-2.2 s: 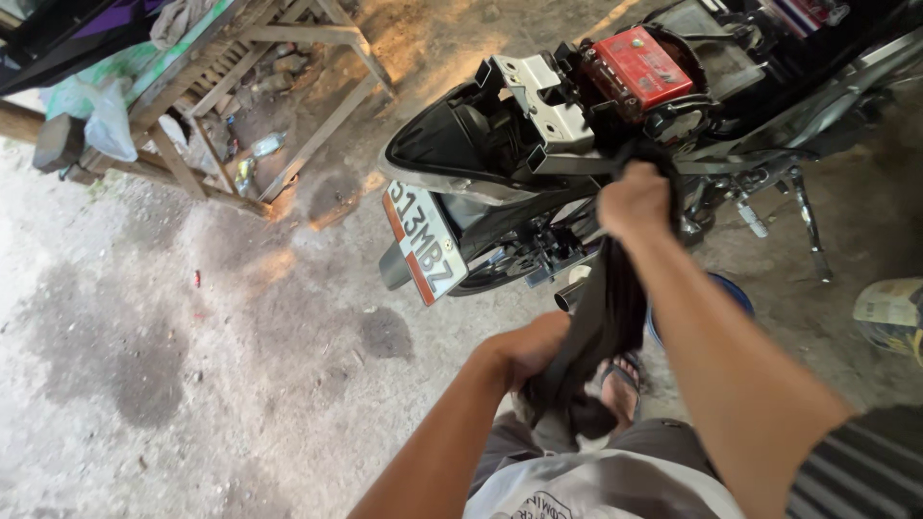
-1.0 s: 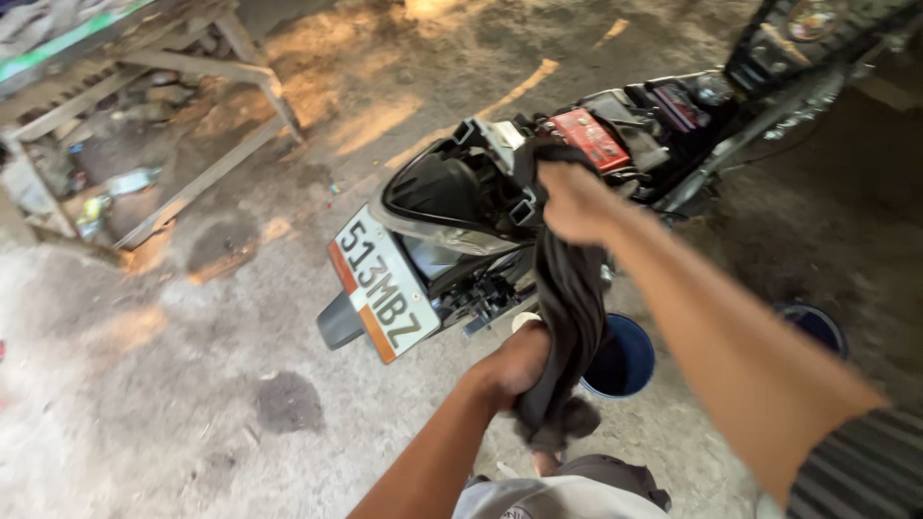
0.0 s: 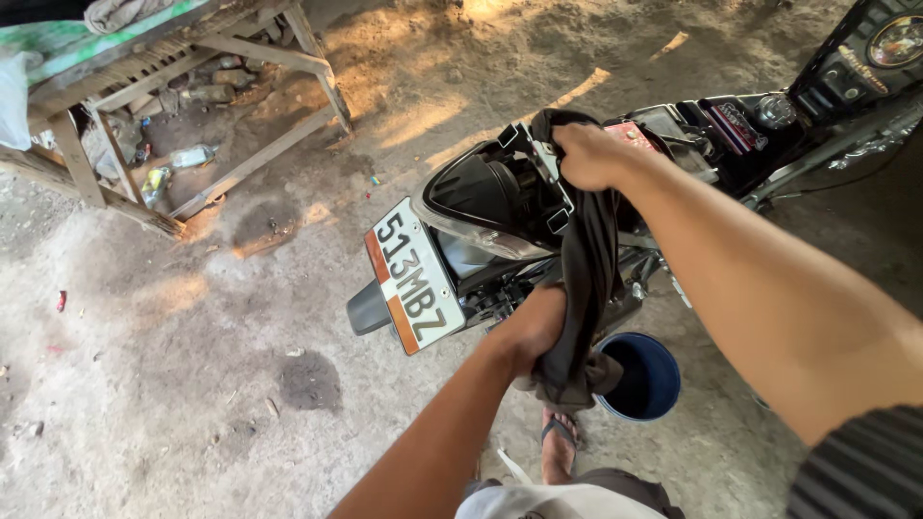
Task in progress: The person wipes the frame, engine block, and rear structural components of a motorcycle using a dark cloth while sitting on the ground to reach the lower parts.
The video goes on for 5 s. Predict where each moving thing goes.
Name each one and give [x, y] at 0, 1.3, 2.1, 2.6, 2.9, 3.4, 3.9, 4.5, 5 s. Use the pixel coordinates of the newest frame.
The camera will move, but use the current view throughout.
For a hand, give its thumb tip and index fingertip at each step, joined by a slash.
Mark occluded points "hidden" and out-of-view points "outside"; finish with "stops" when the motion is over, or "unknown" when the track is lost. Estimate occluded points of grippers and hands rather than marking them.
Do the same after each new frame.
dark grey cloth: [588, 262] [442, 388] [476, 365] [516, 348] [558, 337] [557, 335] [539, 349] [556, 340] [572, 337]
left hand: [581, 296]/[604, 308] [412, 455]/[432, 454] [466, 393]/[472, 412] [507, 370]/[502, 385] [538, 343]/[532, 357] [553, 339]/[548, 355] [530, 364]/[529, 380] [550, 347]/[542, 364] [580, 334]/[572, 352]
right hand: [577, 164]/[555, 148] [481, 274]/[482, 262] [531, 278]/[530, 270] [550, 269]/[557, 256] [599, 276]/[599, 274] [584, 271]/[587, 270] [557, 284]/[560, 277] [590, 277]/[594, 275] [599, 279]/[610, 269]

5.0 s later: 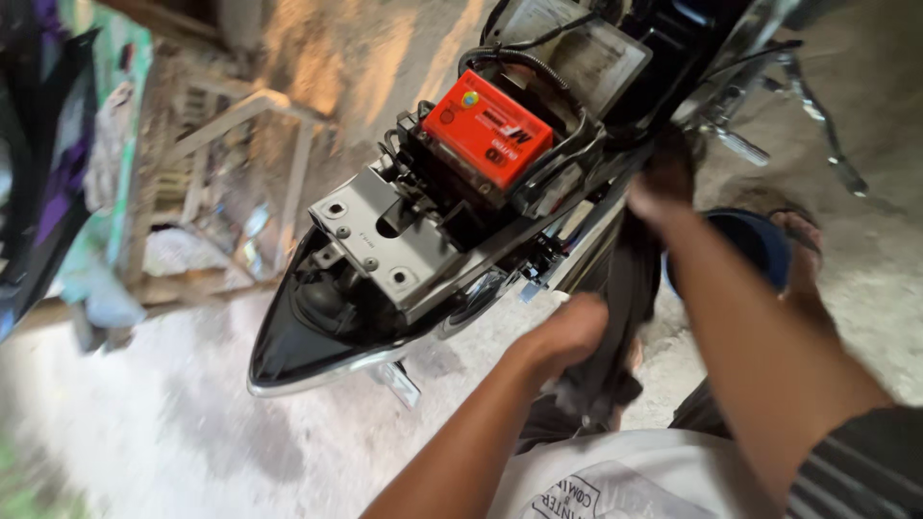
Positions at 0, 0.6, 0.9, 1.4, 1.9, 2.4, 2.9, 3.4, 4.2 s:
dark grey cloth: [629, 285] [709, 174] [715, 221] [699, 179] [709, 221] [769, 135] [679, 242] [643, 278] [680, 195]
left hand: [615, 319]/[622, 333] [718, 167]/[718, 206] [727, 238]/[725, 255] [687, 208]/[688, 224] [702, 252]/[699, 260] [763, 152]/[745, 177] [669, 265]/[674, 281] [677, 302]/[692, 313] [680, 190]/[681, 213]
right hand: [637, 170]/[646, 145] [685, 110]/[689, 97] [647, 149]/[654, 136] [657, 105]/[660, 79] [657, 139]/[656, 121] [715, 69]/[718, 63] [659, 135]/[660, 125] [606, 189]/[609, 175] [669, 107]/[676, 108]

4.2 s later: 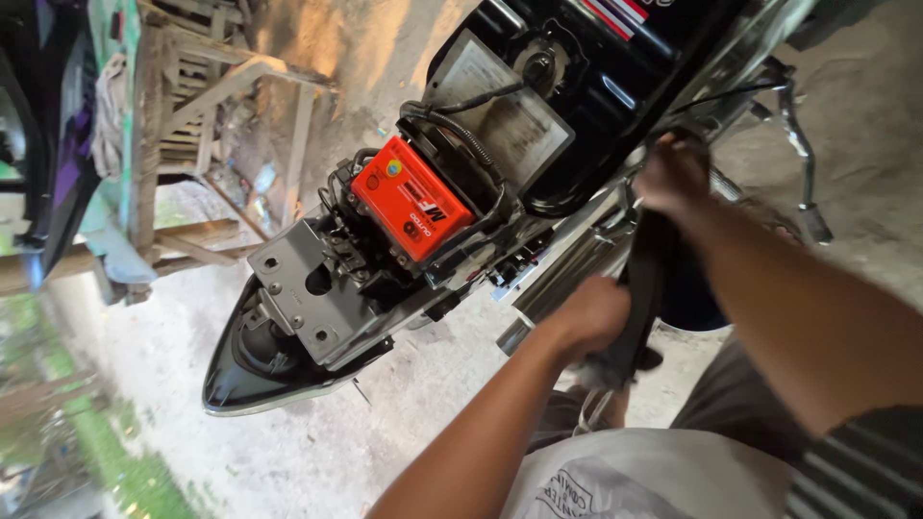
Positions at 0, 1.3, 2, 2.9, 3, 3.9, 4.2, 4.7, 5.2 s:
dark grey cloth: [646, 267] [804, 338] [847, 484] outside outside outside outside outside [910, 71]
left hand: [625, 294]/[627, 309] [780, 405]/[805, 403] [839, 490]/[876, 465] outside outside outside outside outside outside
right hand: [664, 152]/[673, 150] [803, 200]/[809, 183] [807, 446]/[829, 427] outside outside outside outside [859, 12]/outside [839, 9]/[820, 8]

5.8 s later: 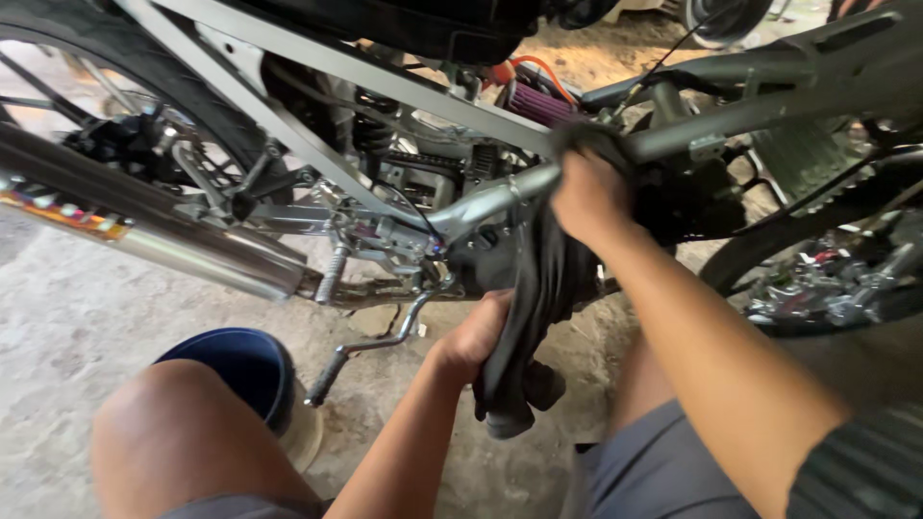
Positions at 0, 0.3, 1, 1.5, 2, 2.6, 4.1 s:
dark grey cloth: [545, 277] [546, 299] [502, 279] [403, 211] [466, 247] [411, 260] [455, 282]
left hand: [530, 296]/[550, 313] [547, 306]/[567, 325] [496, 305]/[519, 304] [387, 218]/[413, 215] [458, 270]/[480, 255] [390, 269]/[417, 260] [441, 280]/[461, 279]
right hand: [568, 177]/[561, 163] [541, 194]/[544, 173] [478, 182]/[471, 165] [343, 96]/[328, 68] [410, 143]/[399, 121] [354, 179]/[339, 155] [385, 215]/[376, 204]

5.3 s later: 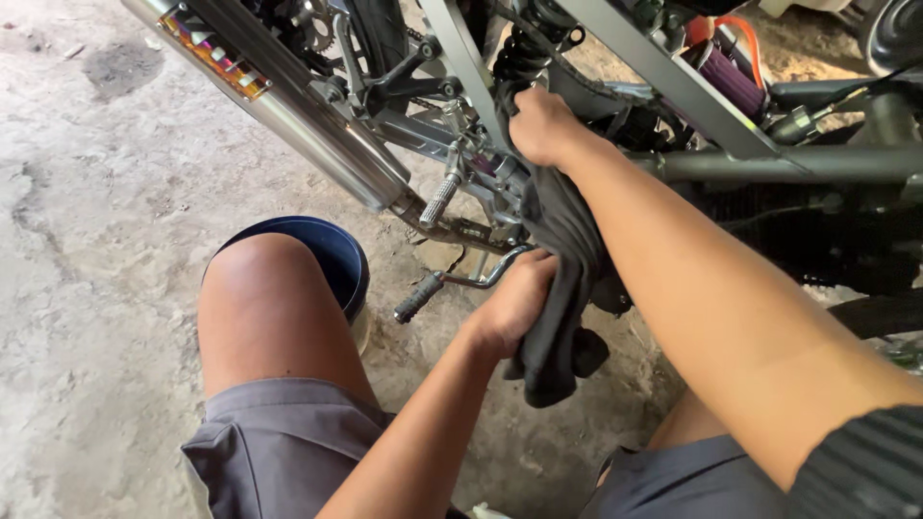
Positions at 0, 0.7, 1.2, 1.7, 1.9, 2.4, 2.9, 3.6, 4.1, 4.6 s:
dark grey cloth: [570, 245] [584, 352] [531, 311] [600, 349] [674, 314] [670, 290] [633, 275] [649, 285] [640, 296] [656, 273]
left hand: [566, 267]/[585, 276] [586, 354]/[603, 365] [537, 293]/[555, 311] [608, 346]/[630, 365] [683, 357]/[700, 379] [657, 306]/[679, 322] [628, 285]/[647, 306] [641, 288]/[656, 313] [654, 300]/[673, 317] [649, 302]/[669, 319]
right hand: [519, 117]/[520, 117] [539, 243]/[532, 210] [495, 200]/[488, 178] [566, 232]/[553, 198] [632, 216]/[611, 183] [619, 209]/[599, 180] [580, 189]/[573, 186] [610, 220]/[604, 214] [576, 200]/[565, 186] [616, 163]/[619, 146]

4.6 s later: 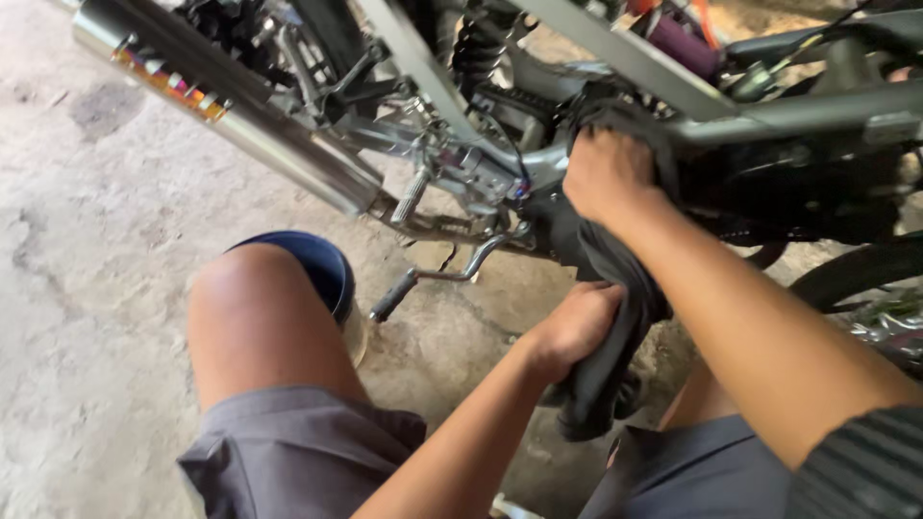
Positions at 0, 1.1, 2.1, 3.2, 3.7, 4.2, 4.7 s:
dark grey cloth: [623, 271] [604, 264] [651, 271] [713, 303] [751, 284] [810, 243] [809, 247]
left hand: [614, 300]/[635, 316] [596, 292]/[619, 309] [652, 294]/[670, 322] [755, 282]/[788, 314] [753, 291]/[776, 321] [792, 256]/[831, 269] [784, 263]/[820, 279]
right hand: [578, 165]/[582, 148] [589, 180]/[595, 178] [731, 134]/[732, 122] [696, 149]/[695, 138] [749, 147]/[752, 125] [867, 111]/[867, 106] [877, 123]/[882, 125]

